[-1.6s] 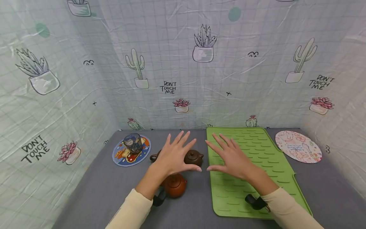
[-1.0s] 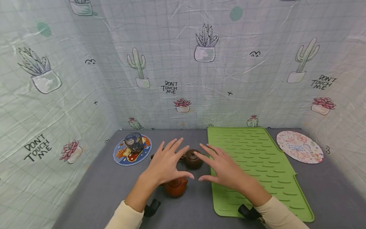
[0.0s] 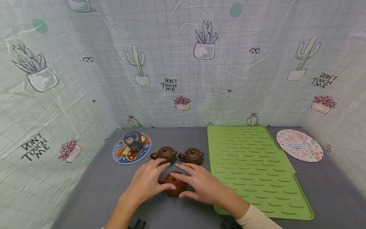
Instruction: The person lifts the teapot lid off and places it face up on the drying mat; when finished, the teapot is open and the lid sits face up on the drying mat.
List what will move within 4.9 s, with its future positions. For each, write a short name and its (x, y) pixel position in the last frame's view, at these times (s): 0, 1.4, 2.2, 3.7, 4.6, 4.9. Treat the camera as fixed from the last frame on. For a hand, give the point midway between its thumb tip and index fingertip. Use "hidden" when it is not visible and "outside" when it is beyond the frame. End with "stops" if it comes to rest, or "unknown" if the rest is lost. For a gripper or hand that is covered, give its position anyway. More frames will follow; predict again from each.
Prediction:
orange-red clay teapot lid: (176, 179) (173, 179) (174, 179) (197, 164) (212, 166) (217, 165)
left hand: (171, 176) (169, 185) (169, 185) (171, 189) stops
right hand: (174, 186) (172, 188) (173, 187) (195, 167) (212, 166) (218, 166)

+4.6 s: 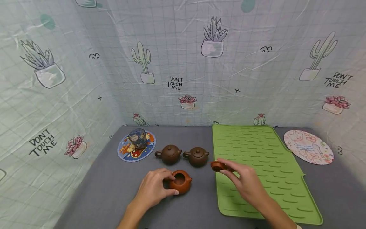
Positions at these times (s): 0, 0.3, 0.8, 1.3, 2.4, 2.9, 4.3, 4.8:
orange-red clay teapot lid: (218, 166) (223, 165) (227, 171) (228, 185) (227, 189) stops
left hand: (176, 187) (176, 187) (176, 188) (176, 187) (176, 188) (176, 188) (182, 178) (188, 159)
right hand: (218, 166) (224, 167) (226, 176) (227, 190) (224, 193) (225, 195) (227, 192) (219, 171)

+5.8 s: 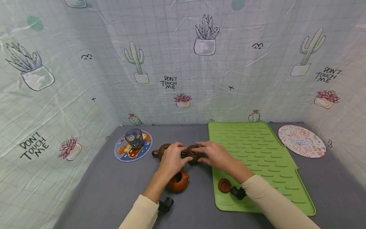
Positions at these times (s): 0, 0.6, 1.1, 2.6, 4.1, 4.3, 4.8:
dark brown clay teapot lid: (194, 150) (194, 150) (194, 149) (196, 149) (209, 138) (212, 139) (218, 144)
right hand: (194, 157) (193, 157) (193, 154) (195, 151) (208, 142) (212, 143) (217, 148)

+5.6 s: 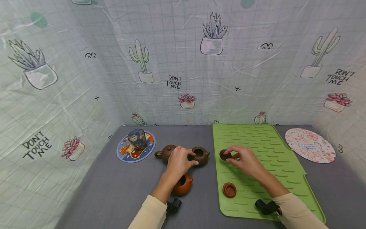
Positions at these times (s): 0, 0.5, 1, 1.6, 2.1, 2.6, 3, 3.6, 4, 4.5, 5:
dark brown clay teapot lid: (225, 155) (225, 161) stops
left hand: (196, 160) (196, 160) (196, 160) (196, 160) (196, 160) (196, 160) (196, 160) (197, 160) (194, 154) (179, 148) (161, 152)
right hand: (225, 158) (224, 164) (224, 163) (224, 164) (225, 165) (225, 166) (225, 166) (226, 165) (225, 158) (204, 153) (184, 156)

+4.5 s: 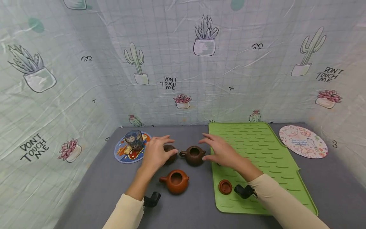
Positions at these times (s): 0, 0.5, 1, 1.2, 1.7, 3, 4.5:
dark brown clay teapot lid: (168, 148) (168, 148) (168, 148) (168, 148) (166, 150) (166, 149) (170, 141)
left hand: (175, 147) (158, 152) (157, 155) (158, 156) (161, 157) (160, 155) (163, 156)
right hand: (199, 152) (180, 154) (169, 156) (167, 159) (164, 158) (163, 155) (168, 142)

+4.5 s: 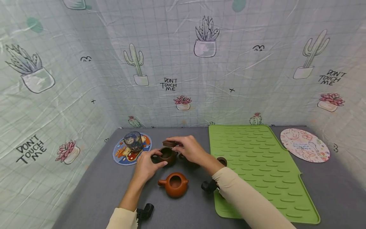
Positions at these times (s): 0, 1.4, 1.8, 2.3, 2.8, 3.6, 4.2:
dark brown clay teapot lid: (170, 144) (176, 135) (180, 130) (190, 123) (200, 120) (209, 124) (214, 130)
right hand: (168, 145) (176, 136) (180, 132) (191, 127) (201, 124) (210, 128) (215, 133)

